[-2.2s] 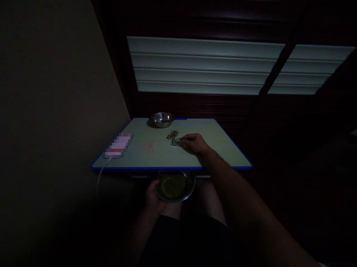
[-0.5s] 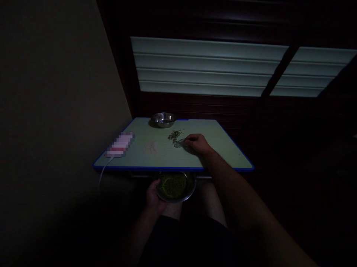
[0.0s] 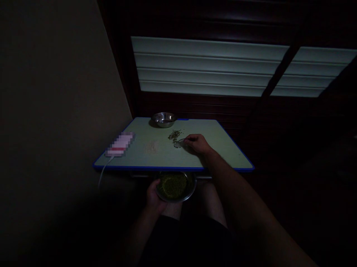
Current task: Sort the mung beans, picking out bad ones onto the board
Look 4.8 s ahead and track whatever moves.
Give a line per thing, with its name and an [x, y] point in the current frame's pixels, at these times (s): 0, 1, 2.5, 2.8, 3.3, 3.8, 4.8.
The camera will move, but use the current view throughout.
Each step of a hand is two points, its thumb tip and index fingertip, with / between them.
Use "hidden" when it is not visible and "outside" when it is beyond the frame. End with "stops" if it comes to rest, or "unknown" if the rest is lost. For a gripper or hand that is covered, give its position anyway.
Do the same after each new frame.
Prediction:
small flat metal scraper: [178, 144] [176, 148] [173, 152] [171, 159] [170, 163] [184, 147] [167, 142]
right hand: [184, 142]/[184, 143] [180, 146]/[181, 146] [178, 153]/[176, 149] [177, 160]/[176, 155] [175, 163]/[175, 159] [186, 145]/[187, 145] [171, 141]/[171, 142]

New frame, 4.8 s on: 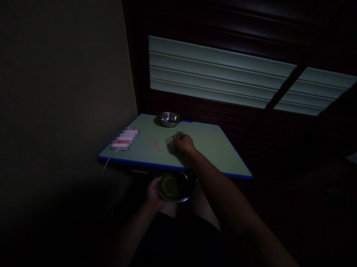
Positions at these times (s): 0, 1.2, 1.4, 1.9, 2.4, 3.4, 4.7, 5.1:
small flat metal scraper: [171, 141] [185, 140] [188, 139] [189, 140] [187, 142] stops
right hand: [174, 141]/[175, 142] [190, 141]/[188, 141] [193, 140]/[191, 140] [194, 141]/[192, 141] [192, 142]/[190, 142] stops

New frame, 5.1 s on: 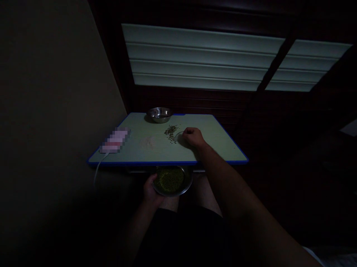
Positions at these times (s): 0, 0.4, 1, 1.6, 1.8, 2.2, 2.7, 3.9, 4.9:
small flat metal scraper: [179, 136] [179, 136] [176, 138] [171, 141] [169, 144] [168, 148] [166, 154] [176, 138] [179, 134]
right hand: [184, 135]/[183, 136] [184, 136]/[183, 137] [181, 138]/[181, 139] [176, 142]/[177, 142] [175, 145]/[175, 142] [174, 150]/[173, 145] [175, 156]/[172, 151] [178, 138]/[181, 136] [184, 136]/[183, 135]

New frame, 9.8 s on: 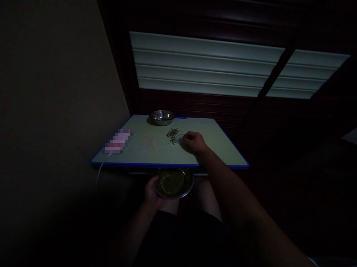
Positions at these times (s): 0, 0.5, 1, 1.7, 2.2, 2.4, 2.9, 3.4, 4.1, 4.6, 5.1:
small flat metal scraper: [179, 139] [179, 139] [177, 140] [177, 140] [172, 146] [171, 148] [168, 156] [168, 153] [164, 150] [166, 158] [169, 146]
right hand: [184, 139]/[183, 140] [183, 139]/[183, 140] [182, 140]/[183, 141] [180, 140]/[180, 141] [178, 145]/[178, 143] [177, 148]/[176, 145] [175, 157]/[175, 154] [175, 155]/[176, 151] [168, 148]/[164, 146] [172, 157]/[173, 155] [177, 144]/[179, 142]

